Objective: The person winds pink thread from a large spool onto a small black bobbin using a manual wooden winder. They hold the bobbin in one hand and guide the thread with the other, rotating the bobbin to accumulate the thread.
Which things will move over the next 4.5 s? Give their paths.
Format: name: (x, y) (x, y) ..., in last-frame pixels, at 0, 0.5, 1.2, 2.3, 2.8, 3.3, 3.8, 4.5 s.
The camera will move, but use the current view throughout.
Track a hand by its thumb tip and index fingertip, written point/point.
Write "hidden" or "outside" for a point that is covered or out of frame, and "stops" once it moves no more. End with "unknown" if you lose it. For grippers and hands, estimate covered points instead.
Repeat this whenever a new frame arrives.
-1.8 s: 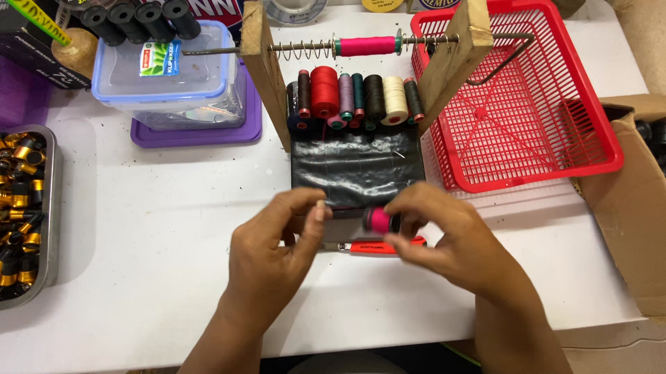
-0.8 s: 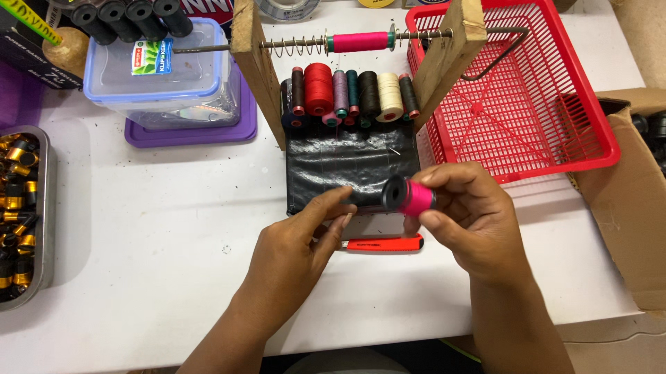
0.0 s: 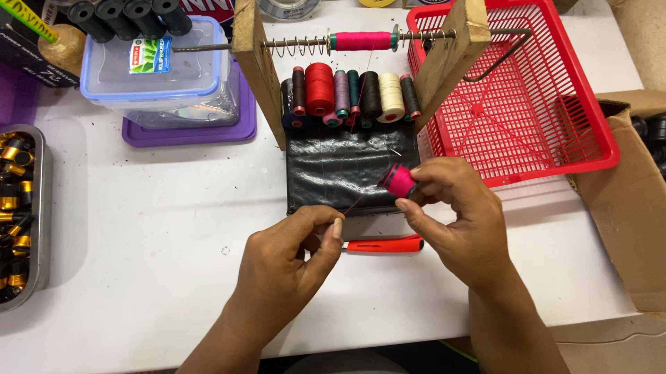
small black bobbin with pink thread: (400, 182) (414, 192) (385, 203) (422, 230) (380, 213) (408, 181) (421, 227) (393, 193)
left hand: (338, 230)/(341, 225) (341, 225)/(349, 194) (333, 225)/(335, 215) (344, 224)/(348, 193) (328, 225)/(333, 220) (349, 232)/(351, 233) (341, 227)/(347, 187) (341, 233)/(345, 232)
right hand: (400, 202)/(416, 175) (427, 214)/(434, 181) (389, 223)/(393, 200) (446, 248)/(437, 213) (387, 234)/(388, 208) (409, 204)/(425, 176) (446, 244)/(434, 212) (397, 214)/(406, 192)

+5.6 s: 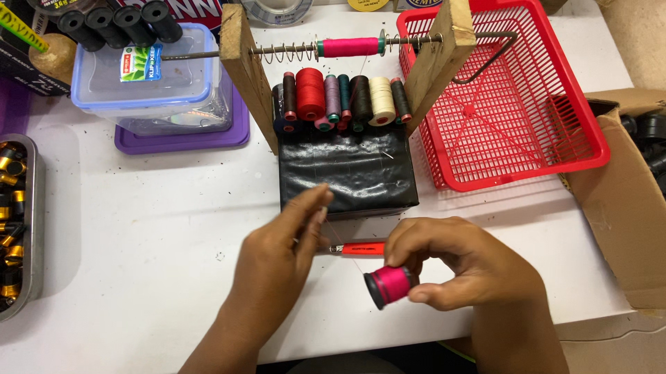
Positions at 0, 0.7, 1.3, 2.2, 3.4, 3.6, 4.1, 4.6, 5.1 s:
small black bobbin with pink thread: (390, 285) (385, 193) (383, 194) (413, 173) (431, 195) (402, 275) (382, 196) (406, 184) (411, 238)
left hand: (321, 223)/(325, 186) (339, 238)/(340, 236) (328, 229)/(332, 220) (348, 232)/(349, 211) (333, 225)/(336, 198) (319, 218)/(319, 191) (335, 243)/(334, 243) (346, 240)/(346, 229) (329, 227)/(334, 200)
right hand: (410, 300)/(393, 266) (389, 215)/(397, 190) (393, 208)/(388, 190) (424, 189)/(426, 166) (452, 204)/(439, 182) (428, 279)/(403, 253) (387, 217)/(392, 187) (409, 210)/(424, 175) (437, 253)/(419, 219)

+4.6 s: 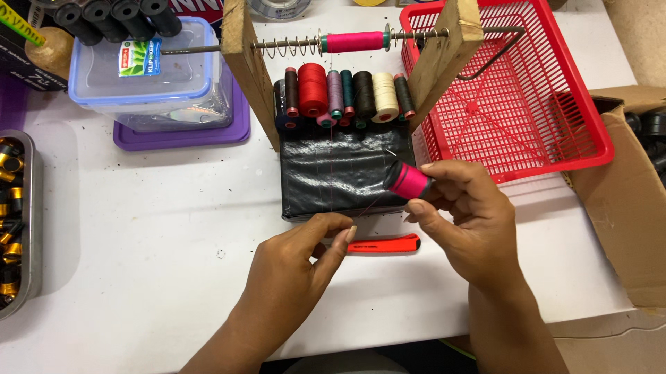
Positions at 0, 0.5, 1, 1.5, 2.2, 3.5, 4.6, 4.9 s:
small black bobbin with pink thread: (409, 182) (415, 237) (377, 199) (397, 178) (391, 209) (401, 148) (368, 180) (378, 168)
left hand: (349, 238)/(349, 227) (331, 225)/(336, 197) (328, 233)/(330, 232) (342, 228)/(344, 223) (324, 203)/(333, 182) (329, 204)/(333, 199) (309, 213)/(309, 216) (323, 216)/(321, 219)
right hand: (412, 207)/(428, 172) (442, 252)/(424, 217) (383, 219)/(385, 192) (401, 200)/(415, 171) (412, 220)/(401, 191) (401, 173)/(421, 145) (369, 204)/(382, 172) (377, 192)/(394, 163)

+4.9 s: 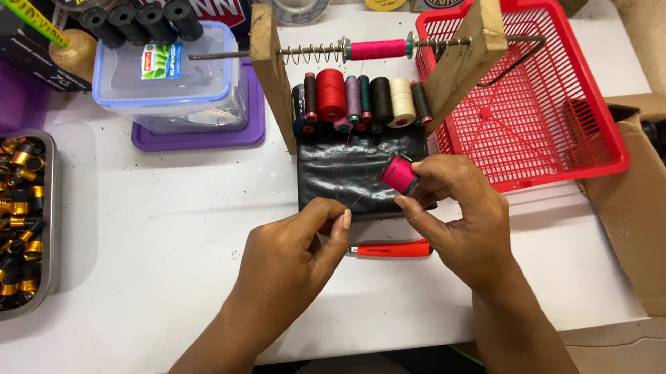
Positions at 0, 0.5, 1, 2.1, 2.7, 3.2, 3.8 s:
small black bobbin with pink thread: (400, 175) (419, 179) (368, 240) (425, 178) (406, 283) (390, 186) (413, 171)
left hand: (345, 221)/(342, 224) (351, 214)/(350, 201) (300, 193)/(304, 178) (349, 228)/(349, 201) (325, 202)/(331, 173) (332, 218)/(335, 215) (343, 219)/(345, 218)
right hand: (398, 198)/(416, 170) (432, 197)/(433, 168) (381, 258)/(373, 232) (438, 197)/(443, 168) (434, 297)/(411, 258) (391, 209)/(401, 182) (412, 197)/(432, 168)

